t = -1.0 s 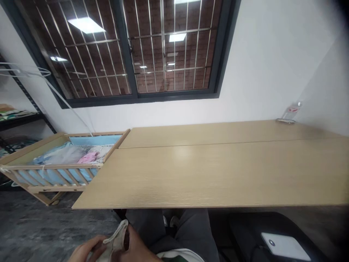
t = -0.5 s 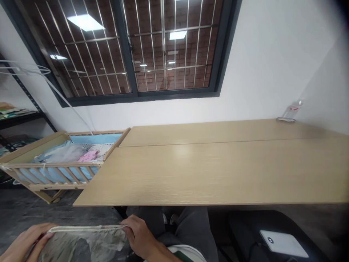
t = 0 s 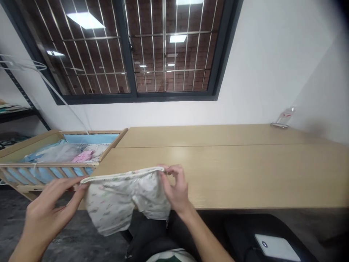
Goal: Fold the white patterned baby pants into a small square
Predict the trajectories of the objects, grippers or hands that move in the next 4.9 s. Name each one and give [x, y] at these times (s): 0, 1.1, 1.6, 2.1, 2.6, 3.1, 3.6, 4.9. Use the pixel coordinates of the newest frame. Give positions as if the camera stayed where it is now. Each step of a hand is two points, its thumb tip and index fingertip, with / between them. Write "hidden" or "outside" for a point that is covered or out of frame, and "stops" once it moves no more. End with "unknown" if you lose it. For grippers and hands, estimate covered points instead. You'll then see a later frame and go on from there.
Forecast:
white patterned baby pants: [127, 196] [164, 181] [164, 174] [164, 176] [163, 175] [153, 178] [149, 181] [149, 175]
right hand: [162, 175]/[163, 171] [178, 161]/[174, 162] [177, 155]/[175, 153] [178, 155]/[179, 151] [177, 154]/[178, 151] [159, 149]/[162, 146] [149, 154]/[149, 150] [134, 200]/[127, 190]

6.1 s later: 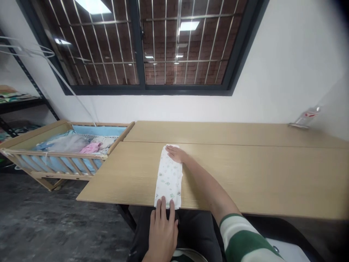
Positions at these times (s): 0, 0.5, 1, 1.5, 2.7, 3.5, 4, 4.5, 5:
white patterned baby pants: [169, 177] [175, 172] [175, 172] [176, 174] [175, 170] [173, 168] [174, 173] [175, 171] [175, 170]
left hand: [175, 218]/[173, 199] [185, 210]/[181, 193] [174, 205]/[175, 197] [169, 206]/[174, 201] [169, 164]/[165, 156] [184, 201]/[180, 185] [176, 196]/[178, 184] [165, 181]/[168, 181] [168, 177]/[167, 174]
right hand: [168, 154]/[165, 148] [175, 148]/[173, 145] [179, 171]/[176, 169] [184, 212]/[179, 194] [181, 157]/[182, 155] [167, 178]/[161, 170] [171, 165]/[167, 156] [184, 196]/[178, 175] [184, 171]/[180, 169]

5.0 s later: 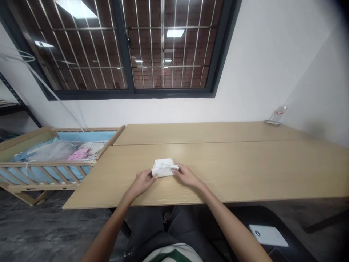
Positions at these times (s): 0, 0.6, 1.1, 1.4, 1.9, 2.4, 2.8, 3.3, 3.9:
white patterned baby pants: [164, 168] [164, 165] [163, 164] [162, 164] [164, 164] [165, 162] [164, 161] [163, 164] [162, 171]
left hand: [157, 176]/[157, 173] [155, 165]/[153, 168] [170, 169]/[164, 158] [166, 170]/[156, 159] [166, 173]/[162, 160] [160, 171]/[162, 161] [157, 165]/[160, 161] [155, 164]/[152, 157] [166, 182]/[162, 172]
right hand: [172, 169]/[169, 167] [172, 161]/[174, 159] [163, 167]/[161, 159] [166, 164]/[166, 156] [168, 168]/[168, 157] [172, 168]/[167, 158] [171, 165]/[167, 159] [169, 157]/[171, 149] [161, 159]/[160, 153]

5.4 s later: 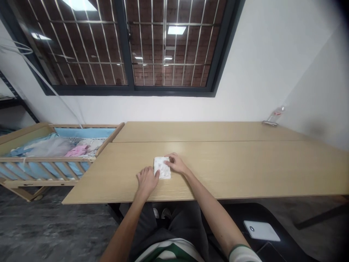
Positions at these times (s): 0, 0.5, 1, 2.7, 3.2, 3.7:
white patterned baby pants: [162, 167] [138, 207] [113, 236] [68, 247] [72, 233] [128, 184]
left hand: [157, 169]/[153, 172] [130, 209]/[126, 215] [104, 235]/[103, 241] unknown
right hand: [165, 161]/[164, 157] [141, 199]/[141, 193] [119, 234]/[125, 229] [106, 221]/[107, 218] [114, 209]/[108, 207] [164, 152]/[164, 145]

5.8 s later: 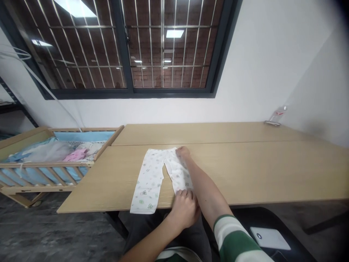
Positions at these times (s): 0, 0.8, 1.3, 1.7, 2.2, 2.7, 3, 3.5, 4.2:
white patterned baby pants: [162, 175] [166, 170] [158, 172] [153, 177] [151, 177] [153, 172] [153, 177] [156, 178] [160, 169]
left hand: [198, 209]/[195, 201] [199, 198]/[200, 196] [172, 185]/[169, 195] [144, 193]/[144, 206] [141, 203]/[140, 205] [151, 219]/[150, 205] [149, 217]/[151, 201] [157, 214]/[156, 202] [153, 199]/[158, 195]
right hand: [176, 150]/[177, 152] [178, 146]/[180, 146] [163, 137]/[166, 136] [155, 143]/[155, 142] [145, 147]/[145, 145] [140, 201]/[129, 191] [147, 169]/[143, 162] [153, 153]/[150, 148] [163, 186]/[160, 185]

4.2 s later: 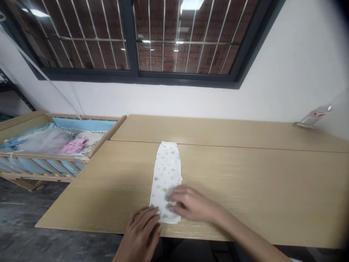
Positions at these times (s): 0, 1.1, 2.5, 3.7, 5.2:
white patterned baby pants: [166, 180] [170, 169] [170, 169] [170, 159] [170, 159]
left hand: [155, 224]/[162, 218] [166, 149]/[166, 149] [159, 188]/[165, 186] [161, 161]/[162, 155] [167, 169]/[168, 155]
right hand: [170, 208]/[165, 204] [176, 152]/[179, 151] [174, 154]/[170, 147] [177, 154]/[181, 148] [178, 167]/[172, 153]

